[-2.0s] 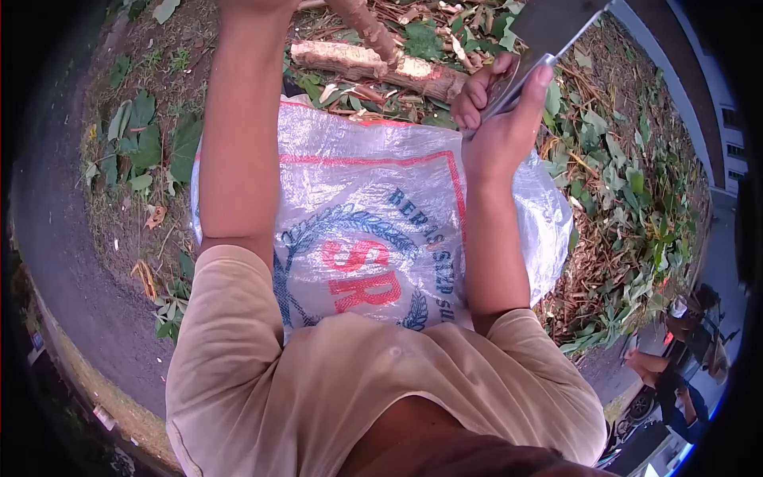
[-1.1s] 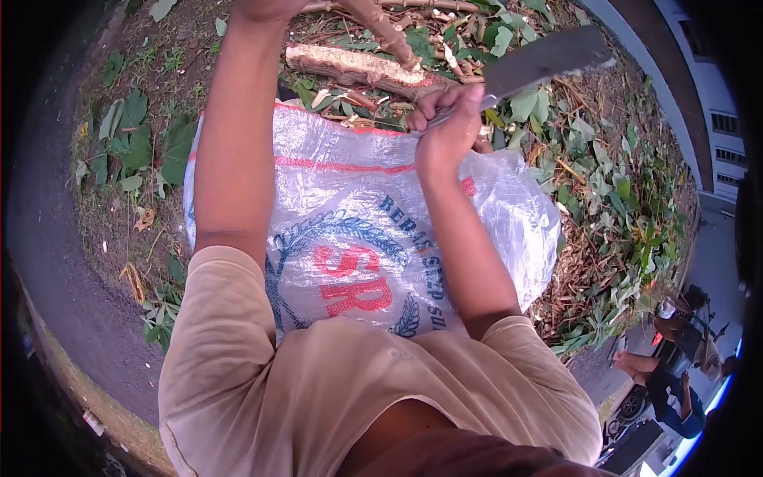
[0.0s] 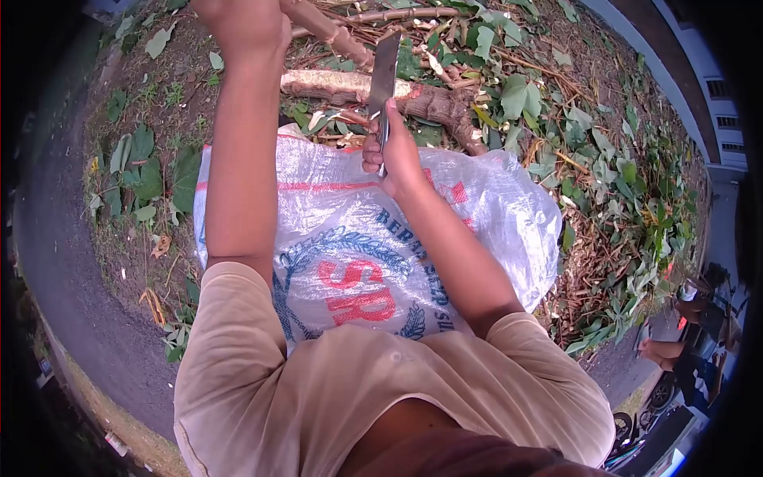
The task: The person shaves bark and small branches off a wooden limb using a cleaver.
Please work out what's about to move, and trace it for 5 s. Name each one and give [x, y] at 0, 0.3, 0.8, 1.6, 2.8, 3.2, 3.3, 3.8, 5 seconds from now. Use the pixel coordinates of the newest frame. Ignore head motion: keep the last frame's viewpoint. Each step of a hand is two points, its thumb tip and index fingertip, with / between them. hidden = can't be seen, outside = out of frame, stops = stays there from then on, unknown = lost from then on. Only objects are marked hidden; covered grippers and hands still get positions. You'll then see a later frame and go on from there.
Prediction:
steel cleaver: [381, 88] [485, 41] [423, 72] [459, 54] [391, 92] [518, 31] [587, 106] [446, 80] [392, 98]
knobby brown wooden limb: [305, 14] [292, 34] [289, 21] [287, 25] [307, 38] [268, 44] [268, 44] [316, 19] [284, 7]
right hand: [394, 101]/[378, 131] [498, 73]/[452, 92] [438, 89]/[411, 114] [494, 77]/[450, 95] [411, 105]/[381, 133] [568, 97]/[484, 93] [520, 92]/[470, 103] [418, 94]/[419, 109] [389, 115]/[394, 131]

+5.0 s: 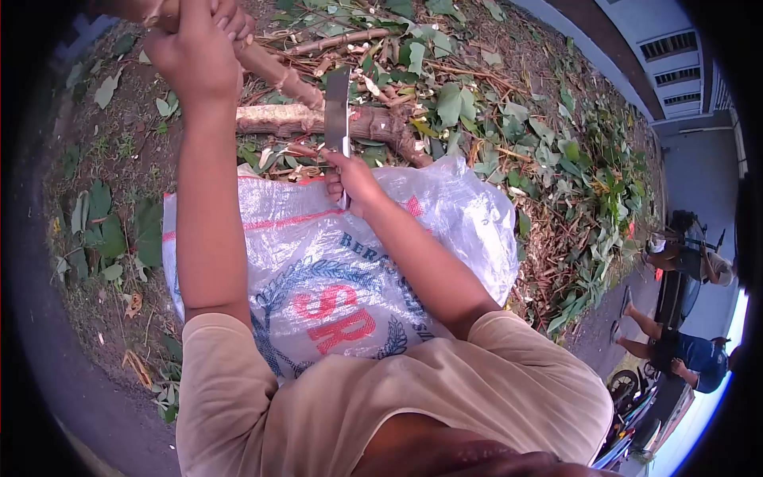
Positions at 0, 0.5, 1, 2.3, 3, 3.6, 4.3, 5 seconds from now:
steel cleaver: [339, 125] [403, 58] [345, 133] [335, 131] [323, 133] [466, 96] [506, 85] [446, 64]
knobby brown wooden limb: [242, 50] [251, 54] [274, 46] [246, 48] [249, 80] [235, 81] [272, 65] [275, 68]
left hand: outside/[202, 12] outside/[184, 19] outside outside outside outside/[200, 19] outside/[247, 21] outside/[257, 22]
right hand: [337, 142]/[344, 157] [377, 103]/[379, 126] [325, 153]/[312, 155] [316, 158]/[320, 174] [326, 147]/[328, 157] [393, 101]/[389, 114] [490, 110]/[440, 104] [461, 89]/[413, 101]

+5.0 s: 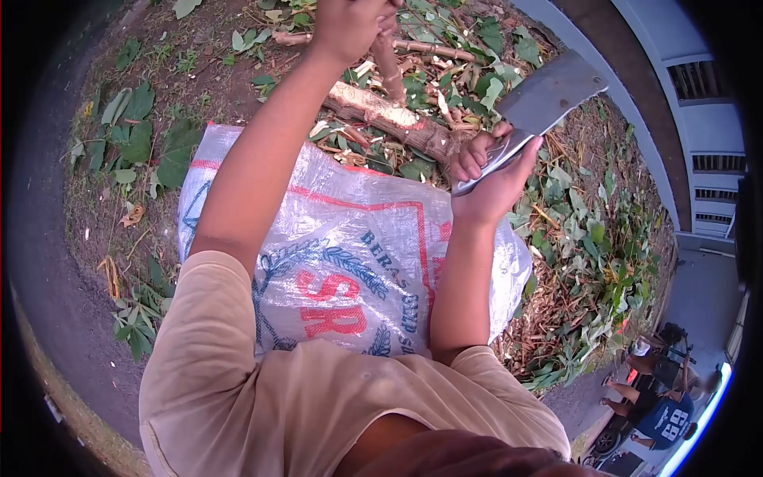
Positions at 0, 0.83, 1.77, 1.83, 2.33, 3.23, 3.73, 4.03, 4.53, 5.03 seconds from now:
steel cleaver: [533, 112] [575, 134] [416, 121] [396, 127] [624, 189] [535, 160] [524, 97] [411, 111] [541, 98] [427, 101]
knobby brown wooden limb: [383, 48] [376, 46] [389, 42] [391, 37] [358, 36] [334, 12] [310, 9] outside [310, 2] outside
left hand: outside outside outside/[398, 12] outside/[407, 21] outside outside outside outside outside outside
right hand: [537, 140]/[491, 133] [559, 169]/[514, 148] [424, 136]/[402, 151] [414, 134]/[392, 150] [573, 204]/[535, 174] [485, 166]/[454, 157] [518, 142]/[475, 145] [423, 140]/[402, 157] [518, 147]/[474, 154] [427, 130]/[400, 155]

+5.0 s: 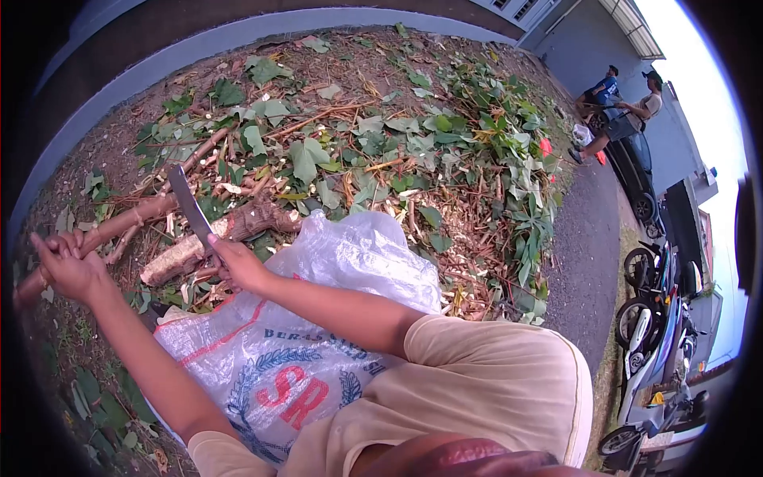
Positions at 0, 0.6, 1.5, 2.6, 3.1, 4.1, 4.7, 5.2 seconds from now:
steel cleaver: [197, 219] [207, 244] [203, 242] [232, 189] [203, 220] [292, 155] [225, 165] [215, 235]
knobby brown wooden limb: [93, 238] [108, 242] [116, 245] [109, 231] [110, 240] [115, 242] [119, 247] [119, 239]
left hand: [39, 233]/[56, 248] [58, 214]/[72, 233] [61, 206]/[74, 226] [70, 201]/[83, 225] [53, 212]/[67, 238] [60, 210]/[71, 231] [66, 205]/[77, 228] [73, 213]/[82, 230]
right hand: [214, 235]/[221, 267] [219, 248]/[222, 276] [216, 236]/[219, 264] [232, 225]/[224, 253] [219, 243]/[216, 274] [234, 189]/[239, 210] [223, 189]/[232, 209] [214, 252]/[222, 261]

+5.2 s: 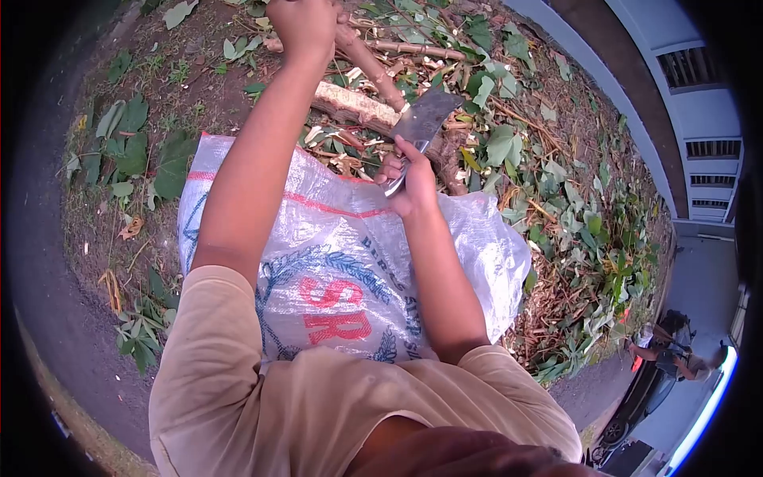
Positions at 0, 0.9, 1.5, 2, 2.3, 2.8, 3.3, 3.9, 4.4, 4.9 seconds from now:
steel cleaver: [416, 129] [450, 110] [406, 127] [491, 129] [390, 115] [409, 125] [502, 96] [456, 106] [396, 126] [549, 143]
knobby brown wooden limb: [343, 36] [347, 34] [348, 40] [358, 43] [358, 38] [374, 42] [352, 49] [369, 48] [377, 45] [375, 57]
left hand: outside outside outside outside [398, 7]/[385, 15] outside/[378, 15] outside outside/[349, 1] [395, 13]/[384, 31] outside/[373, 15]
right hand: [399, 139]/[399, 153] [464, 130]/[433, 144] [421, 133]/[399, 154] [461, 149]/[428, 153] [399, 130]/[381, 153] [426, 138]/[401, 156] [503, 128]/[464, 135] [468, 125]/[435, 139] [407, 138]/[387, 154] [513, 158]/[476, 149]

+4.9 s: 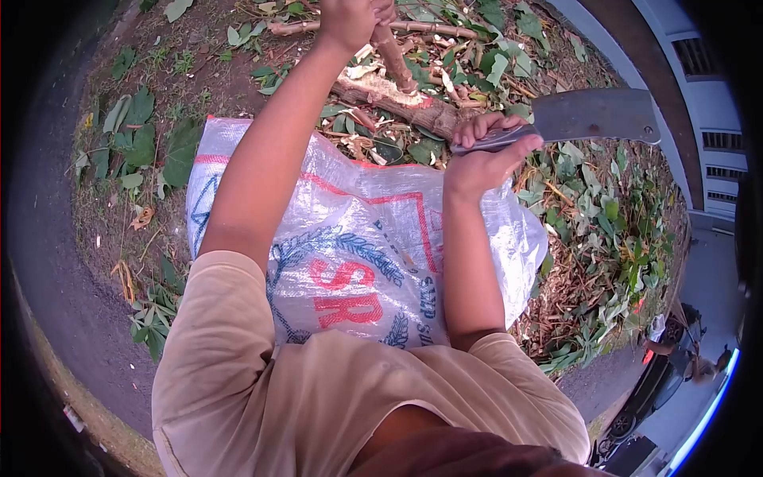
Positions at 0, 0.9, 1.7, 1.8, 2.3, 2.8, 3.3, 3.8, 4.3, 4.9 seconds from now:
steel cleaver: [566, 119] [398, 119] [395, 116] [402, 110] [469, 116] [490, 88] [409, 107] [487, 109] [434, 100] [415, 103]
knobby brown wooden limb: [379, 31] [371, 29] [359, 21] [353, 23] [347, 23] [340, 27] [361, 19] stops
right hand: [528, 135]/[489, 125] [401, 124]/[402, 142] [378, 127]/[382, 141] [394, 118]/[396, 132] [419, 125]/[419, 133] [480, 97]/[473, 112] [400, 117]/[398, 127] [427, 122]/[425, 130] [445, 110]/[439, 122] [408, 112]/[401, 126]

